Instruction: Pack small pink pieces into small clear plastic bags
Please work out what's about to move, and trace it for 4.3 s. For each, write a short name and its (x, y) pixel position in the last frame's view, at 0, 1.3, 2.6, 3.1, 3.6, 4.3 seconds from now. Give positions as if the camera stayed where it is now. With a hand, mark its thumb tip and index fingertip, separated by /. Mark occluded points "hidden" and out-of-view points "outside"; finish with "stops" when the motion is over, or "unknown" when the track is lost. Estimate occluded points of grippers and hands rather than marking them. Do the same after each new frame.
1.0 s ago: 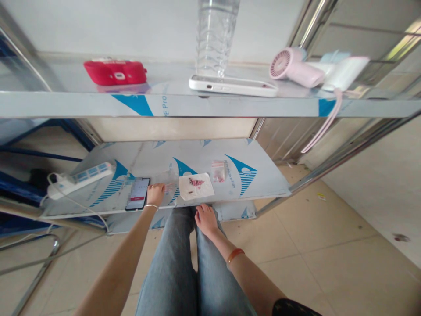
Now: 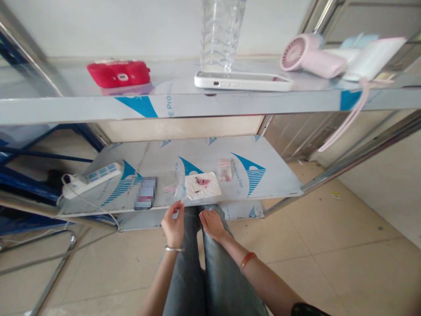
small clear zip bag: (180, 194) (191, 232) (195, 237) (195, 235) (190, 238) (189, 227)
left hand: (181, 205)/(180, 202) (201, 232)/(203, 241) (200, 232)/(201, 242) (203, 235)/(204, 245) (203, 236)/(205, 241) (202, 235)/(203, 238)
right hand: (200, 215)/(200, 218) (203, 230)/(202, 245) (205, 234)/(201, 236) (211, 225)/(208, 225) (206, 233)/(201, 232) (199, 233)/(196, 228)

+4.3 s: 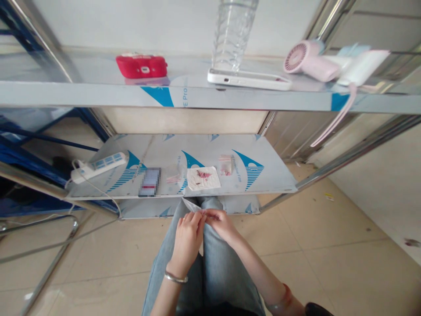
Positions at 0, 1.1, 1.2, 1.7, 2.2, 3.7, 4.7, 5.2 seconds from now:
small clear zip bag: (193, 207) (198, 212) (198, 207) (191, 181) stops
left hand: (203, 218)/(204, 222) (206, 217)/(204, 205) (204, 210)/(200, 200) (186, 175)/(191, 175) (185, 176)/(191, 176) (184, 174)/(190, 177) (187, 174)/(192, 176) (187, 174)/(193, 176)
right hand: (200, 216)/(197, 213) (204, 209)/(202, 208) (205, 203)/(203, 202) (206, 180)/(207, 179) (200, 171)/(199, 173) (185, 190)/(184, 195) (204, 176)/(204, 178) (195, 168)/(195, 171)

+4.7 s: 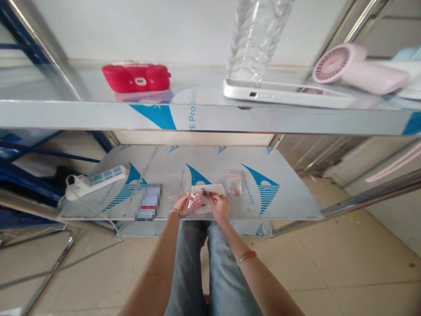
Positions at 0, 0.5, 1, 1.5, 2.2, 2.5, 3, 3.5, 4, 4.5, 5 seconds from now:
right hand: (211, 196)/(211, 198) (201, 188)/(201, 191) (212, 197)/(212, 199) (211, 197)/(210, 198) (213, 192)/(212, 193) (219, 200)/(219, 200) (211, 201)/(212, 201) (199, 189)/(200, 191) (210, 197)/(209, 199) (204, 190)/(204, 192) (206, 199)/(206, 199)

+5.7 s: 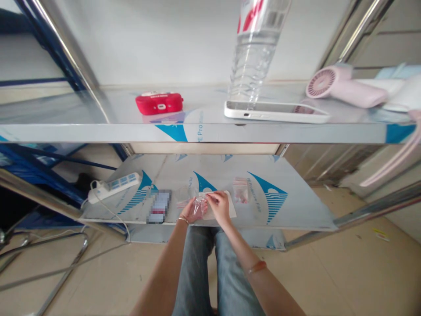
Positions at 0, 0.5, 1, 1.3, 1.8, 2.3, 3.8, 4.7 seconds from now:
small clear zip bag: (199, 206) (196, 229) (209, 255) (210, 254) (210, 249) (212, 243) (219, 242) (225, 232)
left hand: (197, 196)/(204, 200) (192, 210)/(205, 222) (207, 258)/(213, 254) (211, 257)/(213, 242) (202, 234)/(198, 233) (202, 233)/(199, 233) (219, 231)/(219, 233) (227, 225)/(230, 224)
right hand: (207, 195)/(206, 195) (200, 221)/(199, 221) (216, 231)/(216, 219) (222, 242)/(220, 243) (223, 235)/(221, 233) (224, 232)/(223, 232) (223, 231)/(222, 231) (226, 224)/(225, 223)

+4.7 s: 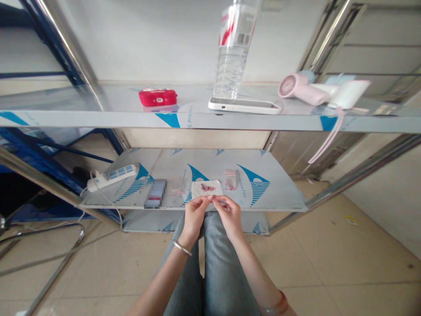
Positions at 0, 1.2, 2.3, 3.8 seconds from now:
small clear zip bag: (211, 204) (230, 190) (232, 184) (232, 184)
small clear zip bag: hidden hidden (180, 187) (203, 199)
left hand: (213, 197)/(216, 198) (224, 186)/(227, 186) (180, 192)/(183, 190) (201, 210)/(206, 203)
right hand: (213, 198)/(212, 199) (233, 188)/(230, 187) (227, 211)/(228, 201) (205, 204)/(203, 207)

